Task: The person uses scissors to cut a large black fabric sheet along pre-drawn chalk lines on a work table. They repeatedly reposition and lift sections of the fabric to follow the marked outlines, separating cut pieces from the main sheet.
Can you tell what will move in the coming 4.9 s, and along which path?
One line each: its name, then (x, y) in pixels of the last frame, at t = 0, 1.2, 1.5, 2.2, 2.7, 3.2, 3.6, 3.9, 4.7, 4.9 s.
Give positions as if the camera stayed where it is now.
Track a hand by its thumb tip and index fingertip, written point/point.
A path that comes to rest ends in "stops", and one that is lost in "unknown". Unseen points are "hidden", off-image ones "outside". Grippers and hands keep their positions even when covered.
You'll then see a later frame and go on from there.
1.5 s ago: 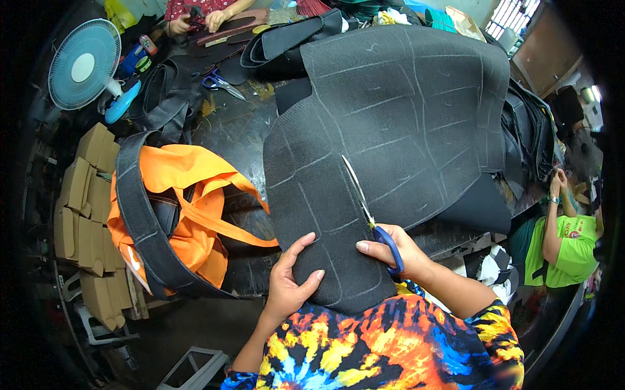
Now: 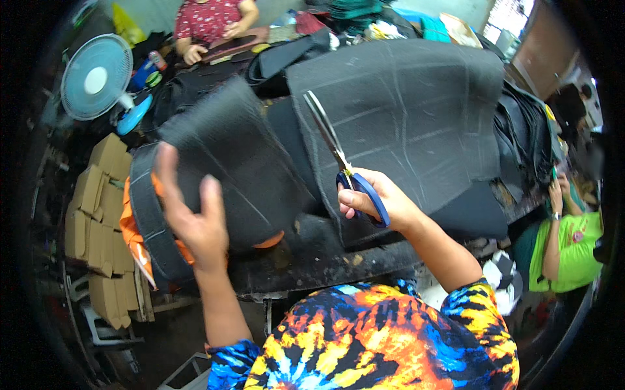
blue-handled scissors: (348, 173) (420, 253) (417, 267) (415, 253) (412, 236) (412, 224) (412, 220) (418, 211) (413, 180) (412, 174)
large chalk-marked black fabric sheet: (400, 132) (385, 149) (385, 147) (386, 151) (395, 154) (391, 152) (388, 152) (389, 152) (382, 151) (380, 149)
black fabric piece with curved edge: (234, 161) (252, 165) stops
left hand: (212, 183)/(176, 152) (334, 237)/(328, 203) (377, 251)/(382, 208) (377, 257)/(388, 248) (372, 275)/(386, 266) (367, 285)/(382, 276) (362, 284)/(381, 276) (363, 288)/(380, 279) (371, 296)/(379, 290) (373, 295)/(379, 290)
right hand: (338, 196)/(346, 201) (411, 273)/(412, 274) (404, 282)/(412, 286) (402, 271)/(405, 272) (397, 249)/(393, 245) (397, 240)/(399, 241) (398, 237)/(396, 233) (406, 229)/(401, 227) (398, 198)/(402, 207) (397, 191)/(399, 197)

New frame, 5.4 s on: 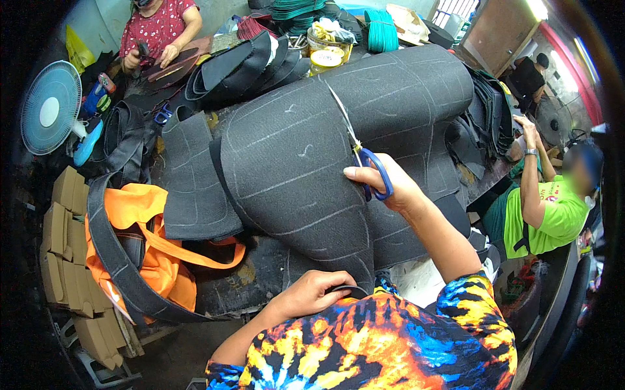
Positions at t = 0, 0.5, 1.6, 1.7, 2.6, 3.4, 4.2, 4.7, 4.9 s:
blue-handled scissors: (357, 146) (374, 128) (408, 230) (397, 236) (401, 246) (393, 251) (391, 227) (386, 220) (375, 196)
large chalk-marked black fabric sheet: (327, 151) (335, 152) (337, 137) (336, 138) (345, 156) (347, 159) (347, 156) (343, 152) (343, 149)
left hand: (348, 293)/(352, 287) (267, 242)/(275, 230) (208, 37)/(194, 19) (208, 53)/(192, 37) (365, 258)/(389, 239) (361, 260)/(374, 250) (363, 274)/(374, 263) (367, 275)/(376, 266) (366, 278)/(377, 265)
right hand: (345, 170)/(356, 177) (363, 155)/(354, 147) (402, 259)/(414, 253) (389, 261)/(403, 258) (397, 264)/(397, 265) (381, 268)/(386, 266) (384, 247)/(390, 250) (375, 239)/(386, 243) (367, 215)/(373, 221)

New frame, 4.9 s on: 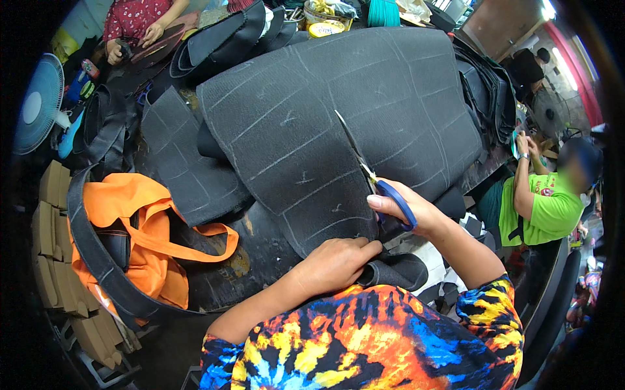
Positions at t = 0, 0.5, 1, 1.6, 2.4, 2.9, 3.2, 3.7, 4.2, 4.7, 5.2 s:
blue-handled scissors: (373, 178) (362, 150) (349, 113) (329, 92) (395, 113) (455, 195) (423, 195) (426, 154) (425, 171) (427, 237) (427, 256)
large chalk-marked black fabric sheet: (337, 127) (330, 127) (330, 121) (327, 131) (385, 156) (386, 127) (368, 107) (380, 107) (366, 135) (366, 164) (385, 177)
left hand: (362, 264)/(374, 251) (363, 266)/(372, 253) (364, 266)/(370, 255) (364, 267)/(370, 256) (322, 243)/(350, 227) (352, 74)/(352, 67) (268, 42)/(274, 35) (310, 78)/(309, 65) (321, 161)/(323, 147) (328, 226)/(313, 173) (348, 212)/(334, 170)
right hand: (365, 200)/(370, 204) (355, 167)/(363, 182) (341, 135)/(352, 148) (317, 112)/(322, 124) (387, 132)/(386, 142) (446, 213)/(443, 210) (415, 213)/(414, 211) (418, 167)/(418, 170) (417, 186)/(414, 182) (411, 253)/(417, 248) (413, 272)/(415, 264)

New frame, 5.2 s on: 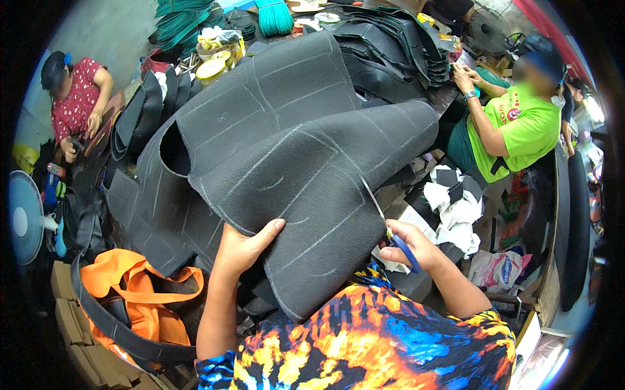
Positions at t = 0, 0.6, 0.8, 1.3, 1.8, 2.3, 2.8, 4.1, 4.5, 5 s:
blue-handled scissors: (390, 232) (389, 252) (391, 258) (387, 260) (387, 261) (359, 230) (349, 216) (315, 165) (303, 139) (287, 114)
large chalk-marked black fabric sheet: (303, 175) (291, 189) (292, 190) (289, 188) (289, 191) (289, 184) (278, 178) (266, 163) (267, 160) (260, 160)
left hand: (280, 222)/(258, 188) (295, 253)/(275, 219) (294, 259)/(277, 225) (264, 258)/(262, 222) (277, 247)/(266, 226) (282, 255)/(273, 233) (282, 259)/(272, 237) (283, 268)/(275, 241) stops
right hand: (378, 254)/(382, 245) (373, 269)/(368, 260) (379, 275)/(377, 269) (372, 272)/(378, 273) (364, 267)/(362, 262) (358, 252)/(346, 249) (347, 237)/(341, 246) (300, 187)/(305, 192) (290, 161)/(290, 163) (275, 135)/(272, 136)

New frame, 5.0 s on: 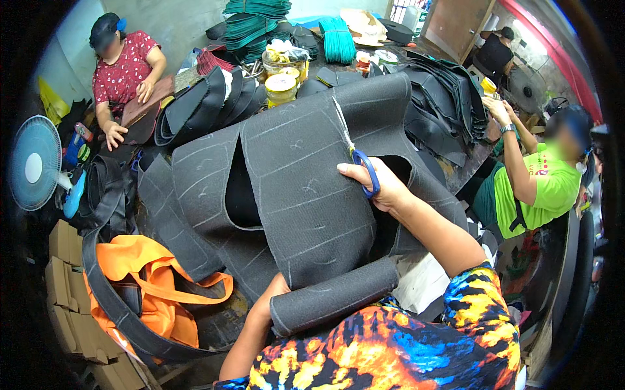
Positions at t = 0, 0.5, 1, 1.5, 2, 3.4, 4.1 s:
blue-handled scissors: (353, 149) (342, 123) (396, 142) (472, 175) (414, 183) (411, 241) (394, 230)
large chalk-marked black fabric sheet: (312, 185) (306, 179) (298, 173) (337, 177) (311, 186) (321, 197) (310, 191)
rectangular black fabric piece: hidden hidden hidden hidden hidden (340, 242) (354, 255)
left hand: (314, 292)/(311, 264) (269, 229)/(218, 196) (325, 210)/(315, 182) (397, 227)/(385, 175) (285, 177)/(254, 105) (315, 205)/(305, 144) (332, 216)/(324, 153)
right hand: (339, 167)/(332, 166) (327, 141)/(317, 137) (383, 169)/(404, 162) (453, 188)/(452, 179) (413, 210)/(405, 200) (411, 268)/(418, 258) (395, 257)/(397, 250)

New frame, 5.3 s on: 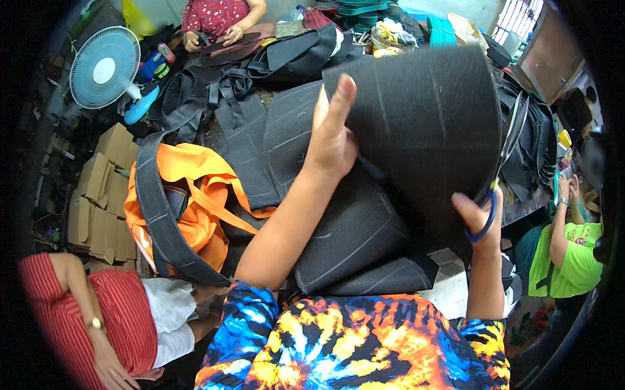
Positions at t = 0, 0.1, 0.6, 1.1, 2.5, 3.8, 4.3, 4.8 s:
blue-handled scissors: (494, 184) (498, 154) (434, 198) hidden (420, 164) hidden (524, 193) (460, 284)
large chalk-marked black fabric sheet: (342, 219) (342, 219) (342, 219) (342, 219) (342, 219) (375, 129) (389, 207) (385, 230)
rectangular black fabric piece: (425, 132) (424, 114) (359, 122) (434, 139) (231, 150) (270, 171) stops
left hand: (343, 83)/(354, 77) (397, 146)/(392, 116) (286, 91)/(291, 82) (396, 98)/(402, 87) (262, 159)/(258, 146) (255, 19)/(244, 4) (316, 276)/(325, 265) (367, 136)/(370, 107)
right hand: (454, 199)/(458, 163) (465, 170)/(461, 143) (448, 174)/(445, 155) (552, 134)/(491, 89) (430, 203)/(436, 183) outside (518, 220)/(519, 194) (455, 308)/(467, 296)

